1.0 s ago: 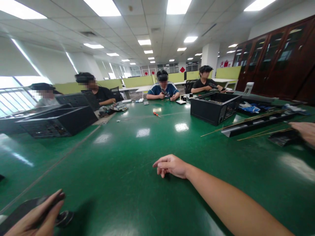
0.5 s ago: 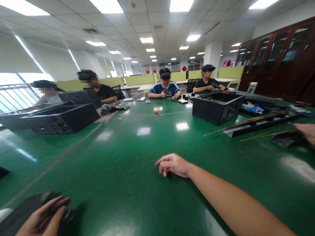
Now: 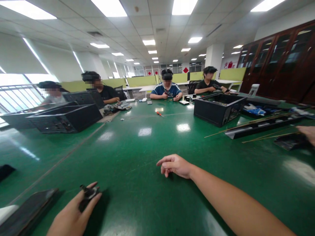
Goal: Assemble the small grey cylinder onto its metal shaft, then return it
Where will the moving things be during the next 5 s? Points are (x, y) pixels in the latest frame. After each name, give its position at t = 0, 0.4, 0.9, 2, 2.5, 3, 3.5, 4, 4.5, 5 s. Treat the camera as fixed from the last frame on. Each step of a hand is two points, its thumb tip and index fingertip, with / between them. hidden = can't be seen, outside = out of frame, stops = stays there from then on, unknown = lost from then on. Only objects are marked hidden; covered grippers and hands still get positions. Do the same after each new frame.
grey cylinder on metal shaft: (147, 162) (163, 152) (162, 154) (159, 154) stops
right hand: (162, 166)/(157, 166) (171, 162)/(169, 146) (168, 161)/(166, 153) (166, 158)/(166, 156) (167, 158)/(166, 156) (168, 157)/(167, 157) (168, 157)/(167, 157) (168, 157)/(168, 156) stops

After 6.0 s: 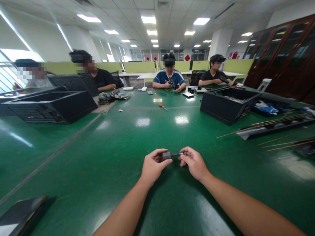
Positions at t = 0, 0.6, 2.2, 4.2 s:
grey cylinder on metal shaft: (168, 155) (167, 154) outside (73, 197)
left hand: (172, 161)/(168, 152) (170, 159)/(165, 150) (120, 194)/(111, 177) (88, 193)/(86, 186)
right hand: (181, 156)/(180, 154) (181, 153)/(181, 153) (174, 164)/(167, 167) (177, 165)/(166, 169)

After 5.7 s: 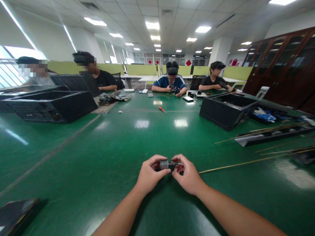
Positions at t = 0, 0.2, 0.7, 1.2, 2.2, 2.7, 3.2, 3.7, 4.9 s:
right hand: (174, 173)/(172, 162) (173, 172)/(172, 162) (172, 169)/(171, 166) (172, 168)/(171, 166) (173, 167)/(173, 167) (173, 167)/(173, 165) (174, 167)/(174, 165) (174, 165)/(174, 164) (177, 163)/(177, 161)

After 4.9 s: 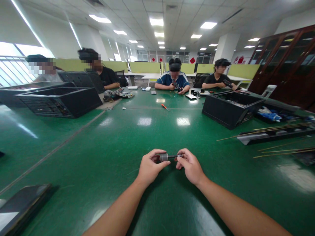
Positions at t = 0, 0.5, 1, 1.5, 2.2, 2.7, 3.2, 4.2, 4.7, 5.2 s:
grey cylinder on metal shaft: (166, 157) (165, 156) (165, 156) (164, 154) (135, 149) (66, 201) (64, 219) (64, 219) (70, 201) (73, 191)
left hand: (170, 162)/(166, 154) (170, 162)/(166, 153) (169, 162)/(165, 153) (169, 160)/(164, 151) (145, 148)/(139, 143) (74, 198)/(65, 183) (151, 181)/(151, 163) unknown
right hand: (178, 157)/(177, 156) (179, 156)/(179, 155) (179, 156)/(179, 154) (179, 156)/(179, 155) (179, 150)/(179, 154) (177, 152)/(177, 156) (173, 166)/(165, 170) stops

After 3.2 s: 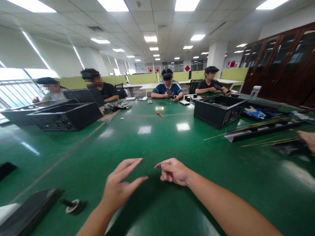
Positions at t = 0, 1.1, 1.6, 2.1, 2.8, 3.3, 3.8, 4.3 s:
grey cylinder on metal shaft: (73, 206) (73, 206) (76, 199) (77, 194) (160, 158) (161, 161) stops
right hand: (160, 165)/(155, 170) (162, 162)/(156, 167) (162, 163)/(156, 167) (162, 164)/(155, 168) (168, 167)/(165, 154) (166, 166)/(164, 158) (165, 164)/(165, 162) (166, 164)/(167, 163)

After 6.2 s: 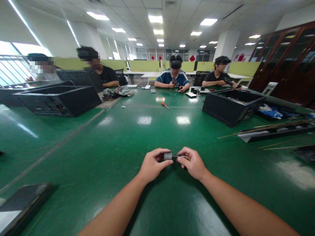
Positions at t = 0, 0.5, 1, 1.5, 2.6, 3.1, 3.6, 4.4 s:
grey cylinder on metal shaft: (169, 156) (169, 155) (169, 155) (168, 154) (152, 145) (88, 180) (83, 188) (71, 210)
left hand: (173, 162)/(171, 153) (172, 161)/(170, 152) (172, 160)/(169, 151) (171, 159)/(168, 150) (157, 147)/(151, 142) (98, 175)/(85, 167) (118, 189)/(109, 171) unknown
right hand: (178, 159)/(179, 158) (179, 159)/(178, 156) (179, 156)/(179, 155) (180, 153)/(180, 154) (184, 145)/(182, 150) (182, 146)/(180, 150) (177, 153)/(171, 160) (174, 159)/(166, 166)

